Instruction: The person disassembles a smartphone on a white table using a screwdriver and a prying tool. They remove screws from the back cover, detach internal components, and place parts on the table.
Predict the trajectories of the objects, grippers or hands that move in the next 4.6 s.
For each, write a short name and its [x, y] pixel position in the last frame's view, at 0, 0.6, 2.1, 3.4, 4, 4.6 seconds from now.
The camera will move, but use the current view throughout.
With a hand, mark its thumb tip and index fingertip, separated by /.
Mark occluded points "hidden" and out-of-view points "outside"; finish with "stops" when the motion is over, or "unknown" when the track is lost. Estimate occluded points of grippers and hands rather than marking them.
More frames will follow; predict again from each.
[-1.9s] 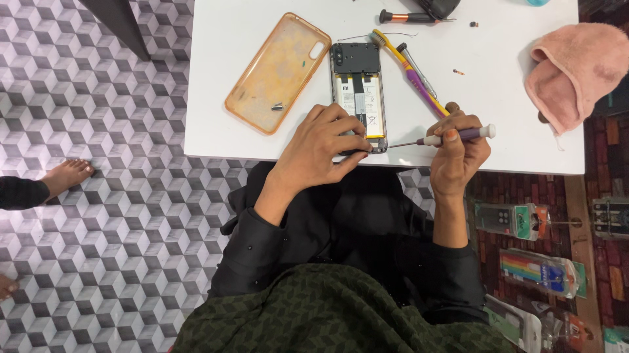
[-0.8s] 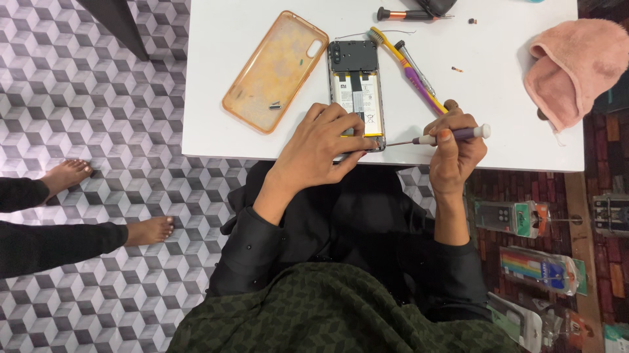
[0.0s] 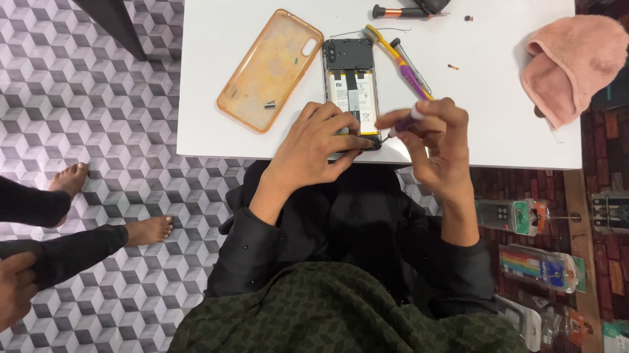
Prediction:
purple and white screwdriver: [399, 126] [407, 119] [402, 131] [254, 55] [327, 47] [416, 111]
left hand: [357, 154]/[367, 146] [355, 155]/[356, 150] [353, 154]/[348, 149] [349, 145]/[337, 151] [351, 147]/[340, 151] [350, 152]/[342, 133]
right hand: [396, 133]/[423, 109] [389, 125]/[434, 96] [381, 137]/[428, 116] [253, 58]/[267, 32] [334, 52]/[371, 24] [423, 111]/[462, 98]

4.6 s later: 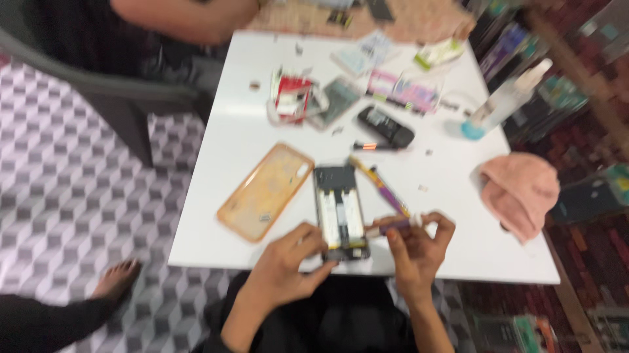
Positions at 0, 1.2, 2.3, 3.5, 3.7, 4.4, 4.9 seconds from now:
left hand: [333, 264]/[325, 247] [331, 261]/[319, 259] [333, 259]/[327, 250] [333, 259]/[330, 251] [332, 255]/[327, 245] [330, 252]/[318, 236] [334, 254]/[326, 241]

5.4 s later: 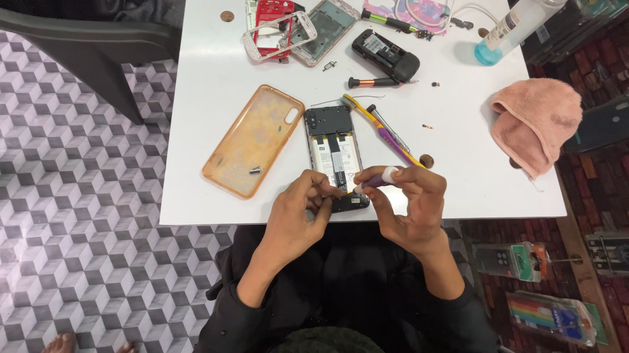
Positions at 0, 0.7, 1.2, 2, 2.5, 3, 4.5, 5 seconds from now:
purple and white screwdriver: [369, 184] [362, 185] [356, 181] [348, 174] [353, 167] [357, 176] [404, 178] [428, 167]
left hand: [328, 200]/[325, 186] [328, 205]/[328, 192] [329, 209]/[327, 197] [328, 207]/[325, 197] [328, 208]/[324, 204] [330, 208]/[325, 202] [353, 215]/[341, 185] [360, 214]/[360, 198]
right hand: [366, 188]/[396, 173] [358, 194]/[384, 179] [352, 189]/[372, 171] [335, 183]/[357, 155] [344, 179]/[368, 146] [345, 189]/[370, 163] [393, 177]/[431, 158] [432, 159]/[474, 147]

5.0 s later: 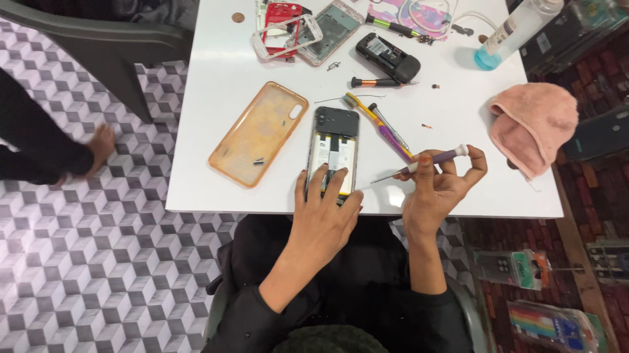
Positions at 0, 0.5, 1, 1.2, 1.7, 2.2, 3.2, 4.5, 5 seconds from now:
purple and white screwdriver: [423, 165] [415, 169] [410, 169] [412, 168] [427, 165] [428, 162] [402, 135] [392, 134] [385, 130]
opened smartphone with exposed battery: [333, 157] [328, 165] [328, 165] [328, 165] [336, 163] [325, 173] [333, 171] stops
left hand: [356, 209]/[357, 193] [264, 181]/[220, 150] [287, 179]/[222, 153] [287, 184]/[221, 151] [359, 193]/[340, 150] [335, 203]/[339, 180] [358, 193]/[351, 163] stops
right hand: [426, 156]/[466, 145] [419, 160]/[464, 150] [413, 158]/[456, 149] [414, 156]/[456, 151] [426, 156]/[468, 157] [424, 162]/[468, 163] [394, 137]/[427, 114] [378, 139]/[412, 113] [373, 143]/[399, 112]

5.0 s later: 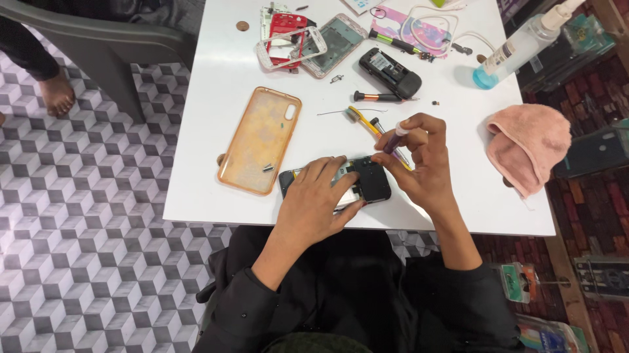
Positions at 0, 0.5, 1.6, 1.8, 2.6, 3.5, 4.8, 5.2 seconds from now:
purple and white screwdriver: [390, 144] [393, 144] [396, 146] [395, 148] [385, 149] [382, 134] [369, 133] [370, 135]
left hand: [361, 203]/[354, 173] [360, 202]/[351, 168] [361, 202]/[346, 163] [362, 202]/[346, 164] [372, 202]/[355, 154] [369, 206]/[347, 162] stops
right hand: [378, 156]/[405, 127] [386, 149]/[413, 126] [398, 154]/[419, 131] [384, 159]/[417, 131] [387, 157]/[397, 130] [379, 141]/[407, 110] [364, 144]/[382, 112] [360, 144]/[388, 112]

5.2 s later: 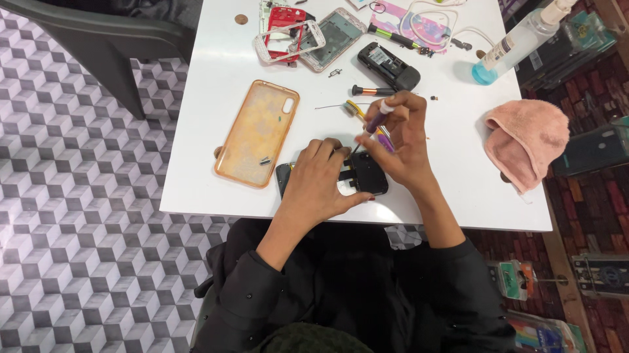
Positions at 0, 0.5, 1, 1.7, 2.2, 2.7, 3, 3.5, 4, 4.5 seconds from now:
purple and white screwdriver: [371, 127] [372, 119] [385, 117] [425, 154] [422, 153] [418, 152] [411, 156] [412, 154] [414, 156] [418, 154]
left hand: [369, 199]/[346, 151] [370, 193]/[347, 157] [356, 195]/[339, 171] [351, 178]/[354, 154] [355, 181]/[351, 167] [345, 180]/[356, 170] [345, 182]/[363, 166] [345, 182]/[354, 173] [345, 181]/[355, 174] [370, 196]/[363, 149]
right hand: [361, 137]/[389, 103] [369, 129]/[390, 88] [382, 123]/[413, 81] [418, 156]/[463, 132] [416, 156]/[457, 130] [403, 156]/[443, 132] [401, 161]/[437, 137] [406, 159]/[436, 136] [403, 163]/[438, 139] [406, 158]/[445, 132]

